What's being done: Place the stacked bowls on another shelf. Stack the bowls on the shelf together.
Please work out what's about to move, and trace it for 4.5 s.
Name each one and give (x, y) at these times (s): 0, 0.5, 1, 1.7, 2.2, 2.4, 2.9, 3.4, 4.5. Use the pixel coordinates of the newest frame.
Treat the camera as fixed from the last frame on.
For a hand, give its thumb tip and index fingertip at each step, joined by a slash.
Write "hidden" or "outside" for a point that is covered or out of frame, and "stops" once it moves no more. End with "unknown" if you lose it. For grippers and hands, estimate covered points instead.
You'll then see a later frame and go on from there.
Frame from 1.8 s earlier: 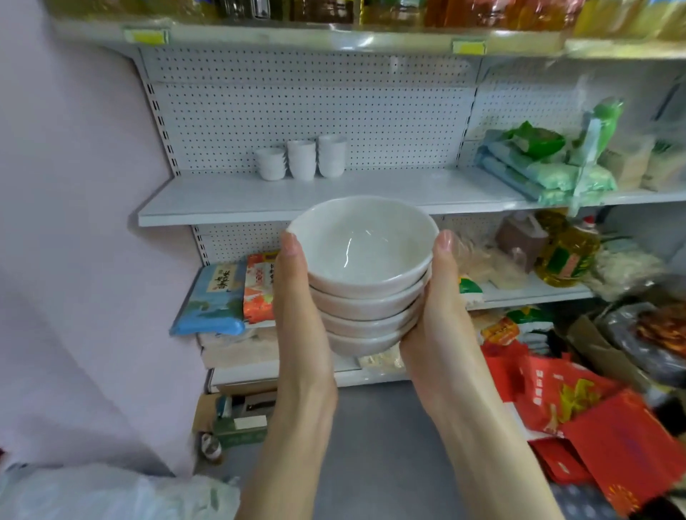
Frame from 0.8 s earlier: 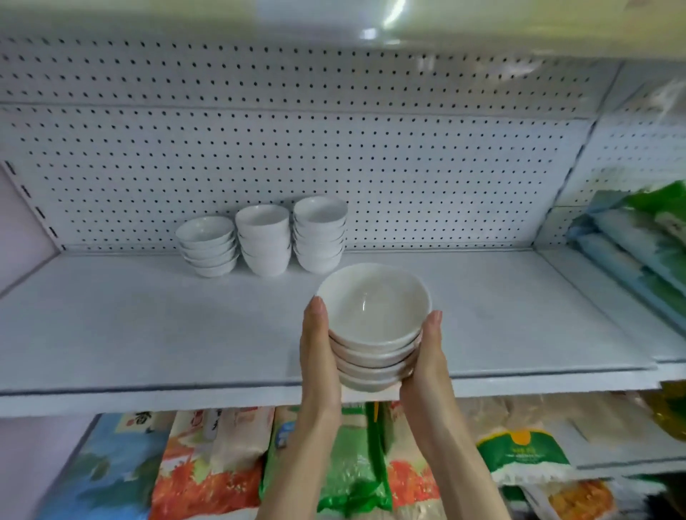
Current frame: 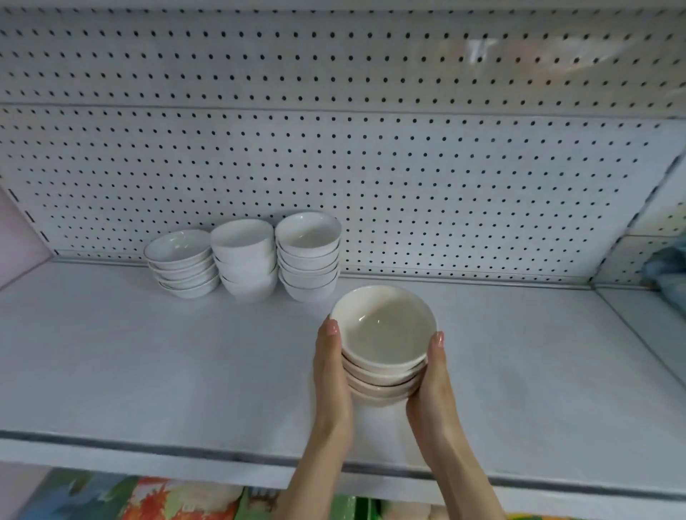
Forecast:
stack of four off-white bowls: (383, 343) (386, 307) (381, 272) (381, 263) (371, 288) (371, 288) hidden hidden hidden
left hand: (336, 317)/(353, 313) (347, 283)/(361, 286) (358, 249)/(353, 259) (361, 264)/(351, 258) outside/(154, 441) unknown
right hand: (433, 334)/(395, 321) (433, 292)/(400, 286) (420, 247)/(388, 254) (423, 257)/(426, 256) (297, 502)/(285, 379) outside unknown

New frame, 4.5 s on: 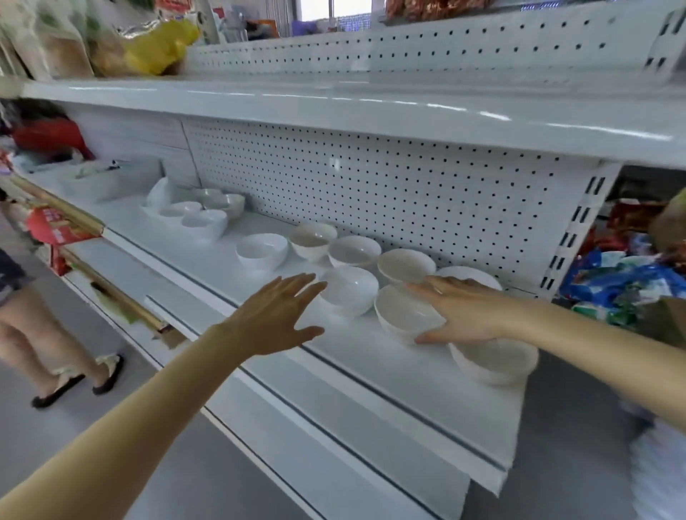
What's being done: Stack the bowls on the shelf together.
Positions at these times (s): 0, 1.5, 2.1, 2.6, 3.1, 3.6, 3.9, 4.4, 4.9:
glossy white bowl: (348, 291) (348, 291) (348, 291) (334, 294) (267, 242) (256, 252) (246, 246) (237, 243) (237, 243)
white bowl with dark specks: (355, 254) (355, 254) (355, 254) (355, 254) (355, 254) (355, 254) (355, 254) (355, 254) (326, 220)
left hand: (331, 326)/(324, 275) (252, 250)/(283, 234) (253, 258)/(284, 245) (249, 242)/(276, 236) (234, 211)/(264, 210) (245, 237)/(259, 233) (243, 239)/(263, 238) (248, 235)/(265, 241) (213, 201)/(242, 201)
right hand: (413, 338)/(403, 278) (276, 288)/(330, 259) (320, 290)/(336, 292) (332, 294)/(325, 294) (291, 254)/(287, 251) (294, 262)/(297, 264) (292, 260)/(285, 268) (350, 253)/(351, 273) (328, 232)/(323, 238)

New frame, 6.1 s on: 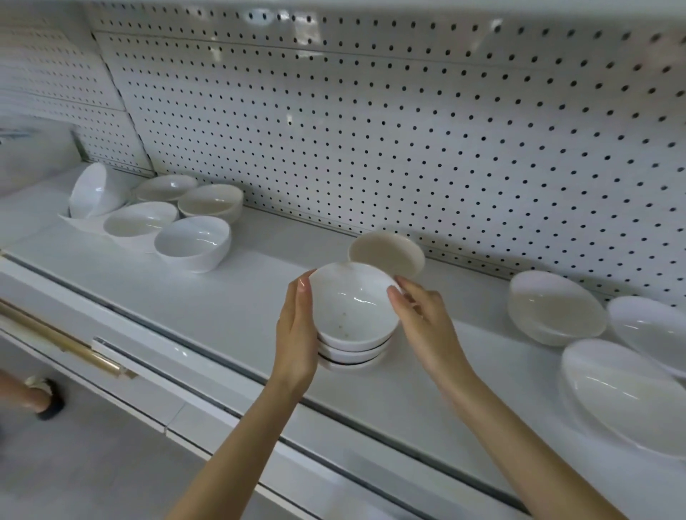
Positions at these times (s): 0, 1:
shallow white bowl: (352, 363) (305, 357)
glossy white bowl: (353, 352) (270, 331)
white bowl with dark specks: (353, 307) (299, 292)
left hand: (299, 278)/(323, 269) (255, 270)/(282, 259)
right hand: (389, 284)/(383, 276) (350, 278)/(338, 270)

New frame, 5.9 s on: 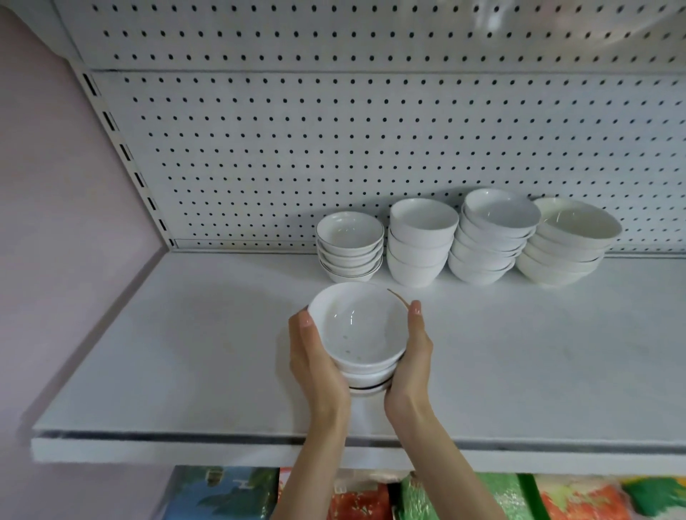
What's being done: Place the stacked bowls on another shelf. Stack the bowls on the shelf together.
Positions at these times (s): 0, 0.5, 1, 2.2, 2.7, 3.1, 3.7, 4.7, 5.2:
shallow white bowl: (364, 389) (360, 349) (363, 349) (360, 338) (360, 338) hidden hidden hidden hidden
glossy white bowl: (363, 376) (357, 335) (358, 337) (360, 325) (360, 325) hidden hidden hidden hidden
white bowl with dark specks: (359, 326) (352, 293) (352, 293) (354, 289) (354, 289) hidden hidden hidden hidden
left hand: (293, 318)/(299, 313) (296, 287)/(319, 277) (300, 292)/(321, 280) (314, 284)/(306, 267) outside unknown

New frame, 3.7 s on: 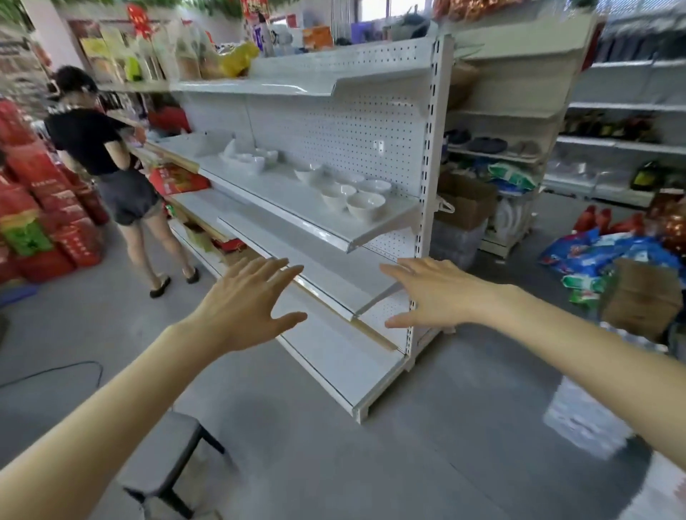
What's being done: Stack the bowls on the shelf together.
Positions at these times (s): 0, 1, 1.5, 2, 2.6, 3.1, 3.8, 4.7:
wide ivory bowl: (338, 196) (338, 196) (338, 196) (338, 196) (338, 195) (336, 195) (331, 193) (290, 182)
glossy ivory bowl: (366, 206) (366, 206) (366, 206) (366, 206) (361, 201) (358, 202) (346, 188) (287, 155)
left hand: (309, 314)/(303, 262) (308, 187)/(318, 174) (320, 187)/(329, 176) (325, 186)/(334, 181) (325, 193)/(331, 188) (324, 190)/(329, 191) (322, 189)/(327, 188) (283, 169)/(289, 174)
right hand: (383, 320)/(378, 259) (341, 199)/(356, 179) (340, 193)/(378, 194) (344, 201)/(377, 196) (343, 206)/(378, 194) (343, 210)/(374, 193) (335, 201)/(361, 179) (281, 168)/(299, 149)

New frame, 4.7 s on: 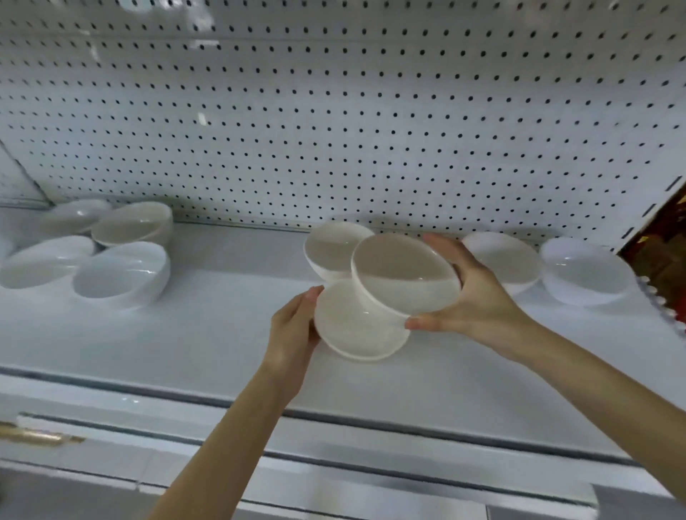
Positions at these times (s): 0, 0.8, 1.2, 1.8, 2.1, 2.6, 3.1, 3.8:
wide ivory bowl: (359, 322) (343, 336) (317, 344) (263, 338) stops
glossy ivory bowl: (404, 279) (356, 300) (325, 305) (248, 299) stops
cream bowl: (336, 250) (336, 250) (336, 250) (336, 250) (341, 252) (353, 224) (270, 257) (261, 286)
left hand: (314, 291)/(333, 295) (321, 271)/(351, 274) (300, 276)/(327, 274) (232, 265)/(257, 265) (225, 262)/(251, 267) (207, 241)/(237, 240) (220, 239)/(235, 229) (219, 274)/(232, 257)
right hand: (401, 329)/(416, 237) (345, 342)/(388, 258) (314, 353)/(358, 271) (313, 256)/(352, 217) (361, 246)/(376, 256) (371, 243)/(372, 241) (303, 265)/(302, 258) (286, 284)/(290, 279)

